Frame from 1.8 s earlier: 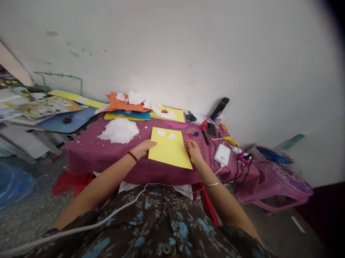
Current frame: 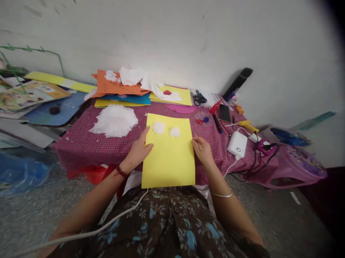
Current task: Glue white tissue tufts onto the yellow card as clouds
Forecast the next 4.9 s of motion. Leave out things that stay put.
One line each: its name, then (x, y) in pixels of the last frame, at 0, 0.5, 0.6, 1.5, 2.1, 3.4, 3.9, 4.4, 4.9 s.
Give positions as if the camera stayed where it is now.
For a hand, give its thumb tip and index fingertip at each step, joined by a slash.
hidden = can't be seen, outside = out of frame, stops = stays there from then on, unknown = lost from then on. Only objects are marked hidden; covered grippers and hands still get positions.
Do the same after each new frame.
thin wooden pencil: (197, 140) (182, 142) (181, 143) (180, 144) (195, 139) (198, 137) (197, 136) (183, 141) (184, 144)
left hand: (154, 144)/(149, 128) (149, 145)/(153, 143) (149, 145)/(153, 143) (149, 144)/(153, 143) (150, 143)/(152, 142) (150, 146)/(151, 147) (144, 154)/(150, 151) (145, 152)/(152, 151) (147, 151)/(151, 148)
right hand: (193, 140)/(193, 141) (179, 142)/(177, 141) (179, 143)/(177, 142) (179, 145)/(175, 144) (197, 135)/(193, 138) (200, 134)/(197, 137) (197, 133)/(197, 134) (182, 142)/(180, 143) (182, 143)/(180, 143)

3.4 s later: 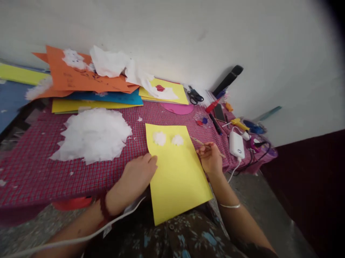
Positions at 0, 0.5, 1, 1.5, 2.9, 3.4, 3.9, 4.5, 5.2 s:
yellow card with two white tufts: (174, 166) (177, 164) (174, 164) (175, 163) (178, 162) (189, 169) (189, 169) (189, 169) (182, 164)
thin wooden pencil: (208, 147) (206, 146) (192, 154) (193, 157) (202, 140) (214, 138) (226, 175) (232, 191) (230, 144)
left hand: (153, 166)/(154, 165) (150, 180)/(155, 173) (149, 176)/(155, 170) (152, 174)/(154, 167) (151, 173)/(154, 167) (164, 162)/(159, 177) (222, 177)/(204, 187) (224, 193)/(204, 207) (231, 229)/(227, 217)
right hand: (211, 144)/(206, 146) (207, 143)/(206, 144) (191, 154)/(188, 155) (192, 156)/(188, 156) (199, 138)/(197, 141) (211, 136)/(209, 135) (215, 186)/(215, 183) (224, 197)/(223, 202) (228, 147)/(225, 156)

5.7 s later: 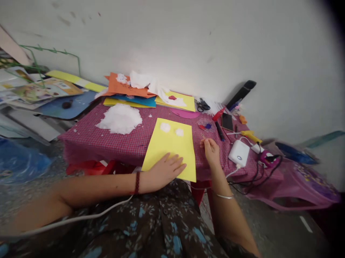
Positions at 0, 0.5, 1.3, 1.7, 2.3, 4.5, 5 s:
yellow card with two white tufts: (171, 146) (176, 133) stops
yellow hot glue gun: (250, 136) (250, 136) (250, 136) (250, 136) (250, 136) (248, 133) (228, 134)
left hand: (176, 171)/(186, 166) (181, 163)/(186, 155) (133, 123)/(136, 123) (131, 117)/(133, 120) (129, 114)/(132, 113) unknown
right hand: (206, 139)/(202, 143) (209, 140)/(205, 144) (206, 141)/(202, 144) (206, 141)/(202, 144) (205, 141)/(202, 144) (245, 135)/(251, 135) unknown

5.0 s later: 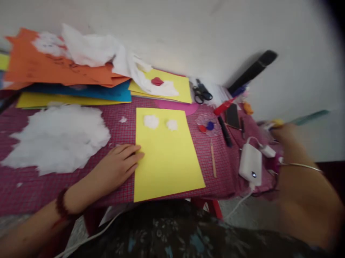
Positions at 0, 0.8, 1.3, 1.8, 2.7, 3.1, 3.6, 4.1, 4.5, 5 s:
yellow hot glue gun: (236, 134) (175, 155) (175, 158) (175, 152) (182, 155) (185, 154) (184, 152) (185, 150) (184, 149) (188, 150)
left hand: (135, 163)/(142, 158) (135, 200)/(140, 184) (134, 195)/(140, 182) (135, 199)/(139, 184) (132, 198)/(142, 185) (131, 199)/(142, 186) (134, 201)/(142, 186) (134, 200)/(142, 186) (135, 199)/(142, 185) (138, 200)/(142, 184)

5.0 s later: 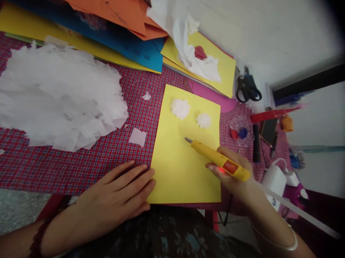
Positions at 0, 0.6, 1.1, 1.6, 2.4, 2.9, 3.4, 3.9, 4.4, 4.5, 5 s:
yellow hot glue gun: (220, 160) (221, 158) (219, 156) (225, 156) (195, 181) (222, 162) (226, 159) (223, 160) (223, 164) (224, 164) (221, 156)
left hand: (149, 201)/(157, 184) (142, 199)/(156, 185) (142, 198)/(156, 186) (146, 202)/(157, 186) (144, 202)/(156, 189) (149, 215)/(156, 187) (149, 211)/(156, 186) (149, 210)/(157, 186) (149, 208)/(157, 186) (149, 208)/(157, 186) (148, 204)/(157, 186)
right hand: (205, 163)/(214, 166) (207, 163)/(210, 160) (206, 161)/(209, 157) (209, 159)/(217, 163) (206, 176)/(202, 183) (209, 168)/(208, 165) (210, 165)/(211, 162) (209, 165)/(217, 169) (209, 168)/(215, 171) (207, 167)/(218, 173) (206, 164)/(209, 160)

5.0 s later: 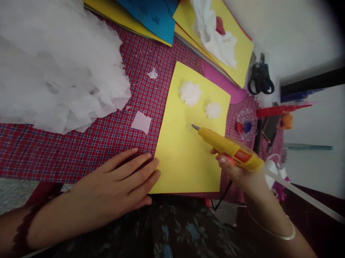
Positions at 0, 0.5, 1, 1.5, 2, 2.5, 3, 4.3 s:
yellow hot glue gun: (230, 149) (235, 149) (231, 152) (226, 149) (231, 154) (230, 156) (226, 151) (204, 163)
left hand: (150, 193)/(160, 176) (142, 186)/(160, 177) stops
right hand: (213, 156)/(215, 152) (219, 155)/(217, 151) (214, 157)/(219, 157) (211, 155)/(213, 154) (217, 160)/(217, 158) (215, 159)/(220, 163) (212, 157)/(215, 156) (208, 165)/(208, 169)

